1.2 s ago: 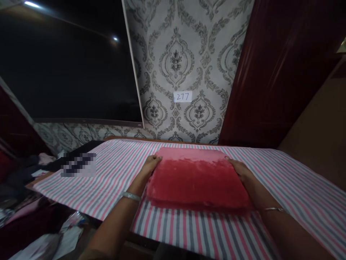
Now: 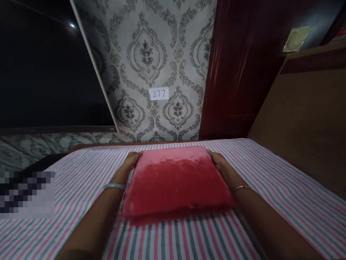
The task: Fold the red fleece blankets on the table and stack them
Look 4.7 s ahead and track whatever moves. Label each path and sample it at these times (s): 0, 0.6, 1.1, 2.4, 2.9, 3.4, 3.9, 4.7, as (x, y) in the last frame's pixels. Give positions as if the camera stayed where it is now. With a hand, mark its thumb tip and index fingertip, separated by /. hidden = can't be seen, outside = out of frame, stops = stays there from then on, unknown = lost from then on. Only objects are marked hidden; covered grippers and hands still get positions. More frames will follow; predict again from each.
red fleece blanket: (176, 183) (177, 183) (179, 183) (178, 182) (183, 183) (182, 184) (178, 182) (177, 186)
left hand: (145, 151)/(140, 157) (143, 166)/(136, 172) (134, 191)/(134, 181) (137, 217)/(132, 197) (134, 223)/(126, 220) (132, 221)/(131, 225) (131, 217)/(126, 222) (121, 211)/(118, 204)
right hand: (206, 151)/(202, 154) (214, 168)/(213, 171) (227, 187)/(226, 188) (235, 208)/(234, 188) (231, 208)/(231, 205) (224, 202)/(234, 212) (232, 195)/(237, 200) (239, 187)/(228, 195)

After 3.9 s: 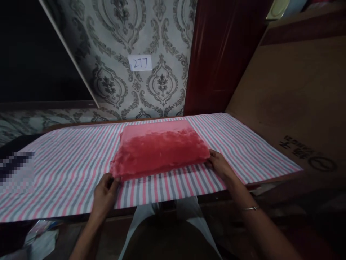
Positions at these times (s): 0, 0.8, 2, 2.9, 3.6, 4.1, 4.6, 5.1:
red fleece blanket: (160, 148) (159, 151) (159, 150) (153, 156) (148, 124) (127, 146) (151, 158) (150, 160)
left hand: (120, 177)/(116, 183) (109, 173)/(107, 170) (122, 174)/(130, 160) (176, 167)/(183, 154) (135, 104)/(134, 92) (81, 47)/(84, 54) (125, 133)/(123, 134) (126, 140)/(124, 140)
right hand: (202, 153)/(206, 157) (207, 147)/(200, 154) (203, 154)/(206, 157) (205, 153)/(204, 148) (189, 153)/(198, 136) (207, 82)/(207, 79) (170, 133)/(171, 123) (149, 155)/(150, 143)

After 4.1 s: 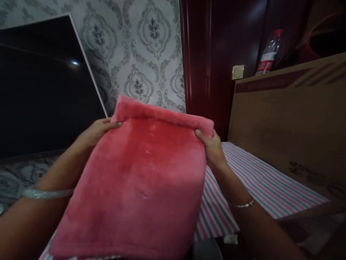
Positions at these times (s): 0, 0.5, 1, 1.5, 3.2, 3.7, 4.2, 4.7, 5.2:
red fleece blanket: (145, 179) (163, 192) (161, 195) (163, 191) (166, 197) stops
left hand: (127, 125)/(125, 125) (140, 168)/(138, 169) (140, 175)/(139, 175) (140, 174)/(137, 171) unknown
right hand: (195, 131)/(196, 127) (178, 166)/(179, 157) (161, 189)/(161, 177) (154, 237)/(144, 212) (157, 168)/(154, 159) (161, 164)/(159, 162) (158, 172)/(157, 173) (164, 159)/(162, 159) (169, 162)/(172, 157)

